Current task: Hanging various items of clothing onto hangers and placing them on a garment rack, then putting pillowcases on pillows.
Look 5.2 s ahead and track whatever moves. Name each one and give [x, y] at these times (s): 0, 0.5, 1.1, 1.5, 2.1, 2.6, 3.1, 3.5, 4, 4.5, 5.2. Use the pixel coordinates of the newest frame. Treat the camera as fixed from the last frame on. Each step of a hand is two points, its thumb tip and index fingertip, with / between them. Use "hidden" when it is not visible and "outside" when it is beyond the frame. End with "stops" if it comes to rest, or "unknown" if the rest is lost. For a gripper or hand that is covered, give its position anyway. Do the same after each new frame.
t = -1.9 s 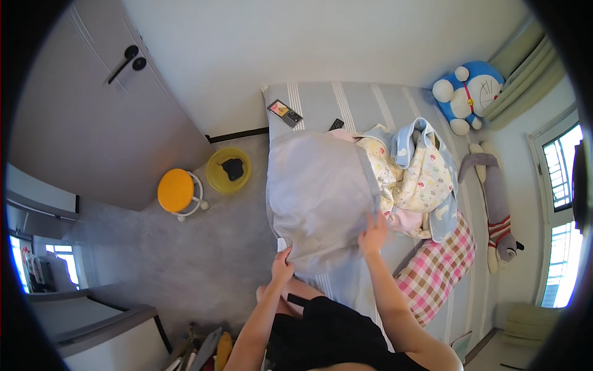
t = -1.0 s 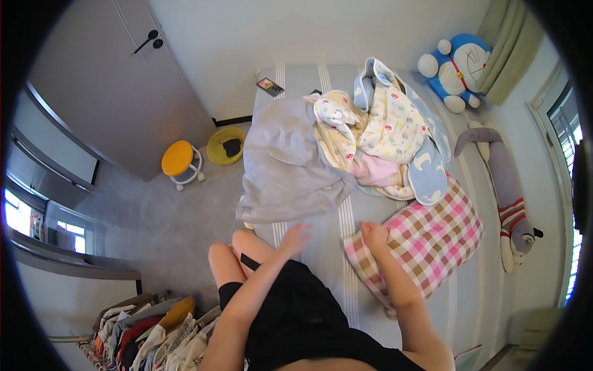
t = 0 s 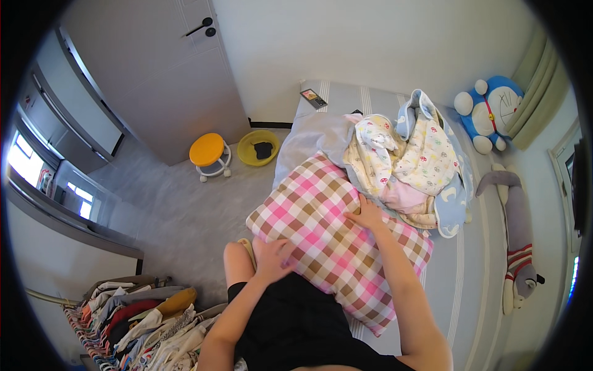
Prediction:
gray pillowcase: [310, 139] [310, 139] [310, 139] [310, 139] [306, 153] [309, 154] [310, 160] [293, 185] [291, 186] [289, 186] [284, 182]
pink and brown checkered pillow: [334, 237] [338, 246] [331, 246] [341, 250] [342, 248] [347, 251] [350, 251] [346, 267] [342, 268] [338, 267] [333, 265]
left hand: [291, 256]/[292, 243] [281, 223]/[283, 220] [288, 237]/[289, 226] [315, 216]/[316, 210] [281, 197]/[280, 194] [297, 191]/[297, 189] [287, 189]/[285, 187] [312, 225]/[308, 217] [323, 208]/[324, 206] [310, 201]/[311, 189] [309, 198]/[307, 179]
right hand: [346, 212]/[362, 191] [358, 215]/[361, 208] [335, 208]/[350, 190] [316, 231]/[315, 220] [343, 242]/[340, 232] [338, 229]/[333, 218] [344, 199]/[345, 197] [319, 213]/[329, 202] [320, 222]/[319, 213] [325, 225]/[322, 211] [322, 219]/[329, 222]

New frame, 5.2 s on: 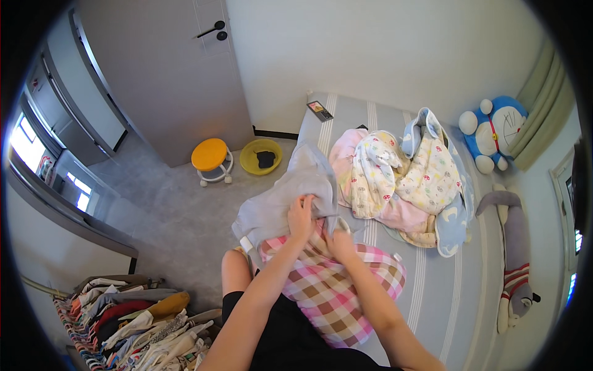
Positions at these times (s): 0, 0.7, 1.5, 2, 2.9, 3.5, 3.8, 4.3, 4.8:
gray pillowcase: [289, 195] [288, 210] [290, 208] [287, 200] [279, 203] [301, 195] [292, 197] [296, 195] [290, 204]
pink and brown checkered pillow: [332, 280] [325, 285] [327, 286] [327, 274] [325, 272] [289, 282] [291, 282] stops
left hand: [311, 211]/[311, 193] [312, 242]/[309, 239] [279, 227]/[279, 218] [243, 219]/[244, 210] [291, 252]/[280, 242] [263, 229]/[266, 219] [262, 231]/[258, 222] [263, 227]/[268, 221] [253, 224]/[251, 215]
right hand: [323, 233]/[330, 236] [326, 238]/[334, 225] [289, 251]/[293, 237] [302, 224]/[311, 213] [302, 203]/[303, 195] [303, 228]/[307, 214] [295, 220]/[286, 206] [289, 229]/[291, 214] [293, 245]/[290, 231]

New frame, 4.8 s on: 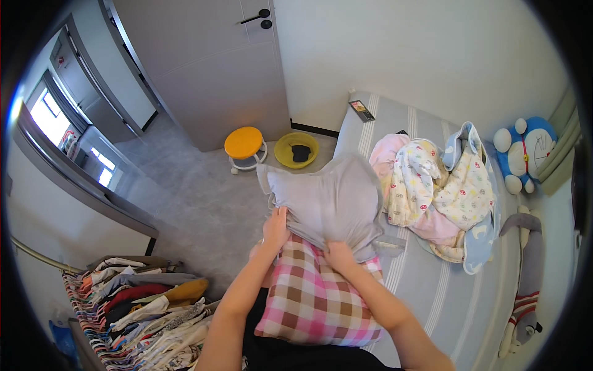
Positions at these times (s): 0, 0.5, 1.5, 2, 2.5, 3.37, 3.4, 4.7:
gray pillowcase: [329, 204] [327, 197] [324, 195] [314, 199] [308, 207] [320, 210] [320, 209] [362, 181]
pink and brown checkered pillow: [320, 288] [322, 288] [324, 278] [315, 286] [315, 289] [314, 294] [312, 295] [351, 257]
left hand: [288, 221]/[287, 211] [306, 238]/[312, 229] [328, 215]/[331, 199] [345, 230]/[343, 225] [317, 219]/[323, 207] [318, 240]/[318, 231] [317, 240]/[317, 230] [321, 227]/[318, 218]
right hand: [326, 245]/[325, 232] [321, 225]/[326, 218] [351, 242]/[367, 215] [353, 222]/[363, 211] [331, 242]/[333, 240] [337, 251]/[341, 247] [331, 256]/[337, 252] [392, 218]/[405, 207]

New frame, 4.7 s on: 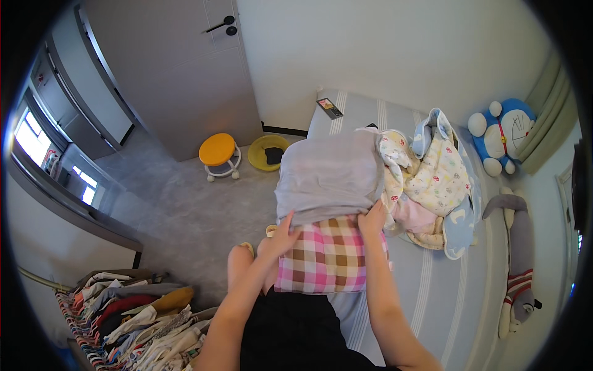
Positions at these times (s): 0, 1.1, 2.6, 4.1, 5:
gray pillowcase: [330, 176] [330, 173] [303, 192] [301, 186] [337, 178]
pink and brown checkered pillow: [326, 252] [349, 235] [335, 249] [300, 257] [326, 233]
left hand: [293, 225]/[290, 216] [304, 222]/[297, 216] [286, 253]/[284, 247] [263, 220]/[258, 208] [287, 265]/[289, 257]
right hand: [364, 210]/[377, 198] [361, 226]/[364, 217] [314, 238]/[315, 232] [334, 224]/[339, 217] [333, 225]/[328, 219]

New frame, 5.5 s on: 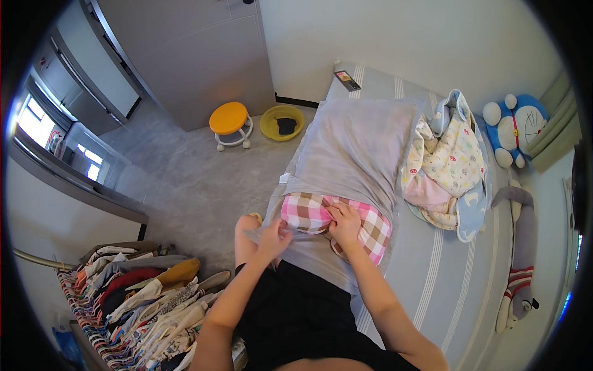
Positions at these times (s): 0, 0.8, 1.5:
pink and brown checkered pillow: [338, 219] [349, 206] [355, 226]
left hand: [285, 231]/[286, 228] [310, 228]/[310, 225] [311, 226]/[301, 219]
right hand: [335, 216]/[330, 204] [338, 191]/[335, 183] [311, 224]/[308, 226]

